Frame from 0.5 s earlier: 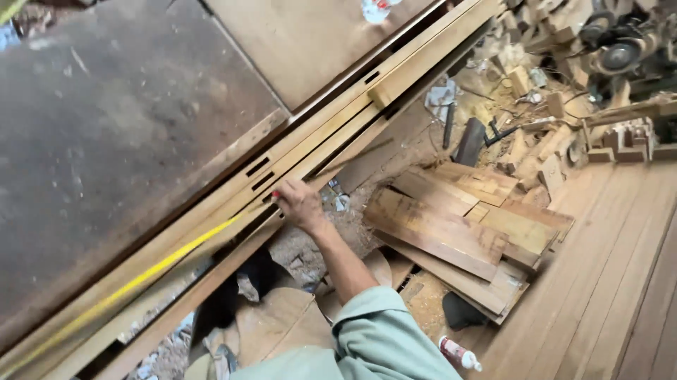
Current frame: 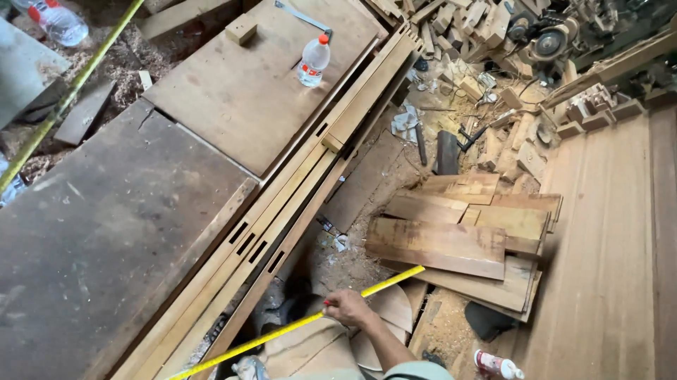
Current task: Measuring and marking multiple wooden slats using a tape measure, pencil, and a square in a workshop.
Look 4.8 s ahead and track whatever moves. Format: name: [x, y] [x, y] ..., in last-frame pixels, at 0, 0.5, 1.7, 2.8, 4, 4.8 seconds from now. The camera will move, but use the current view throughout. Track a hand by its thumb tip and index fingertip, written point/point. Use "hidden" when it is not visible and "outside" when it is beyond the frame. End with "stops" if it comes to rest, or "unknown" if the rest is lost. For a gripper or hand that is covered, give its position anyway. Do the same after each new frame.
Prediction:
yellow measuring tape strip: [296, 324] [262, 169] [511, 99] [389, 92] [374, 89] [371, 93]
pen with red cap: [328, 303] [378, 278] [471, 179] [412, 61] [394, 53] [394, 52]
right hand: [324, 310]/[328, 308] [369, 278]/[368, 280] [472, 168]/[470, 171] [412, 66]/[411, 64] [392, 66]/[396, 58] [394, 62]/[395, 54]

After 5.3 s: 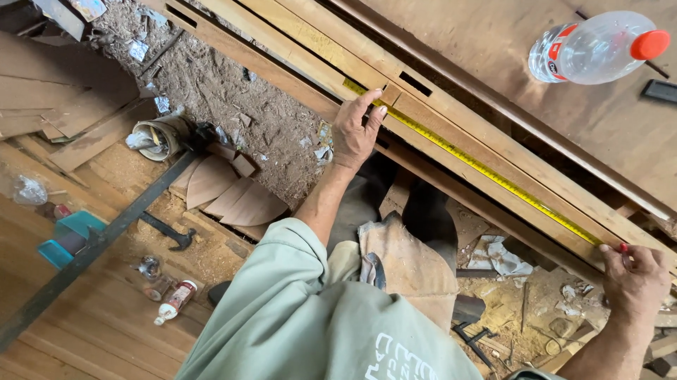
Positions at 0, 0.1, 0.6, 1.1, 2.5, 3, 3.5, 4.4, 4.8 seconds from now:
yellow measuring tape strip: [508, 186] [506, 185] [505, 184] [503, 182] [519, 198] [538, 215] [548, 220] [563, 227] [562, 227]
pen with red cap: [624, 250] [624, 249] [626, 249] [624, 249] [663, 280] [665, 289] [665, 288] outside outside
left hand: [381, 108]/[378, 91] [381, 108]/[378, 91] [380, 107]/[377, 90] [379, 107]/[376, 89] [357, 90]/[338, 88] unknown
right hand: [602, 248]/[620, 253] [602, 248]/[619, 254] [602, 245]/[623, 250] [602, 248]/[620, 250] [652, 280]/[659, 280] [650, 286]/[660, 286] [654, 286]/[657, 287] outside outside/[673, 318]

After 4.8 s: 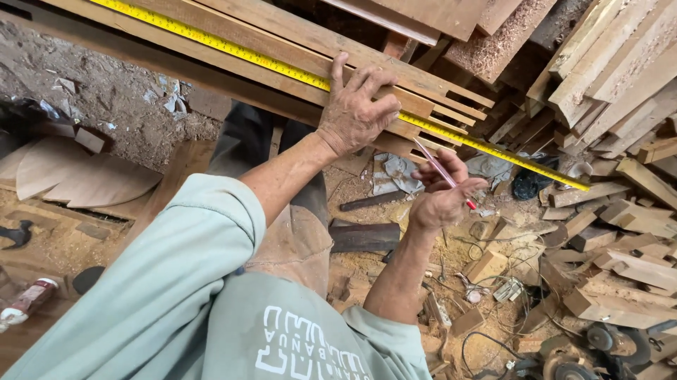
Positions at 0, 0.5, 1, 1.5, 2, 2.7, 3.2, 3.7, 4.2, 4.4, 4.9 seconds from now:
yellow measuring tape strip: [280, 69] [294, 70] [296, 70] [296, 71] [297, 70] [300, 74] [299, 73] [300, 75] [249, 88] [198, 85] [235, 165]
pen with red cap: [444, 173] [432, 173] [428, 168] [428, 166] [428, 164] [427, 162] [428, 164] [428, 165] [377, 143] [352, 159] [325, 190]
short thick wooden plank: [231, 45] [231, 45] [231, 45] [231, 45] [231, 45] [245, 48] [244, 50] [244, 53] [232, 48] [232, 48] [248, 32]
left hand: [400, 107]/[389, 110] [403, 106]/[391, 109] [404, 105]/[393, 109] [405, 103]/[391, 108] [404, 105]/[392, 107] [404, 91]/[397, 90] [403, 91]/[397, 90] [403, 94]/[397, 91] [375, 135]/[365, 136] [341, 146]/[341, 147] [294, 114]/[311, 53]
right hand: [480, 187]/[440, 152] [421, 146]/[426, 152] [420, 139]/[421, 136] [419, 136]/[421, 136] [420, 135]/[419, 135] [418, 133]/[419, 133] [418, 135]/[420, 135] [420, 136]/[420, 136] [388, 139]/[396, 125] [358, 164]/[359, 151] [318, 193]/[330, 190]

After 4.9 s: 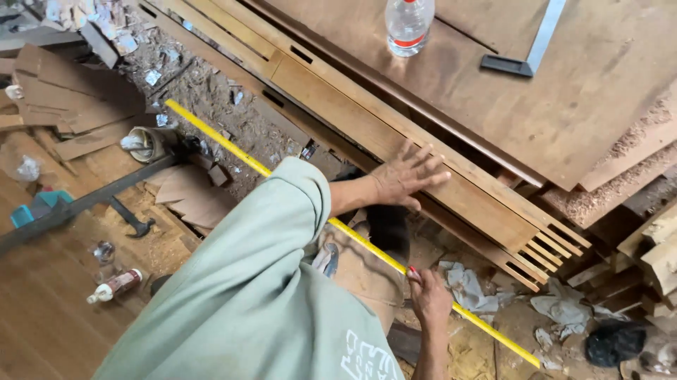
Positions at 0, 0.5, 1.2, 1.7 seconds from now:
yellow measuring tape strip: [347, 231] [313, 200] [321, 197] [367, 197]
pen with red cap: [413, 274] [403, 270] [409, 272] [458, 268]
short thick wooden plank: [397, 148] [371, 129] [398, 138] [412, 148]
left hand: [417, 208]/[451, 174] [401, 182]/[430, 162] [418, 190]/[452, 151] [395, 220]/[402, 186]
right hand: [407, 275]/[416, 276] [399, 268]/[406, 272] [407, 272]/[411, 274] [459, 264]/[463, 269]

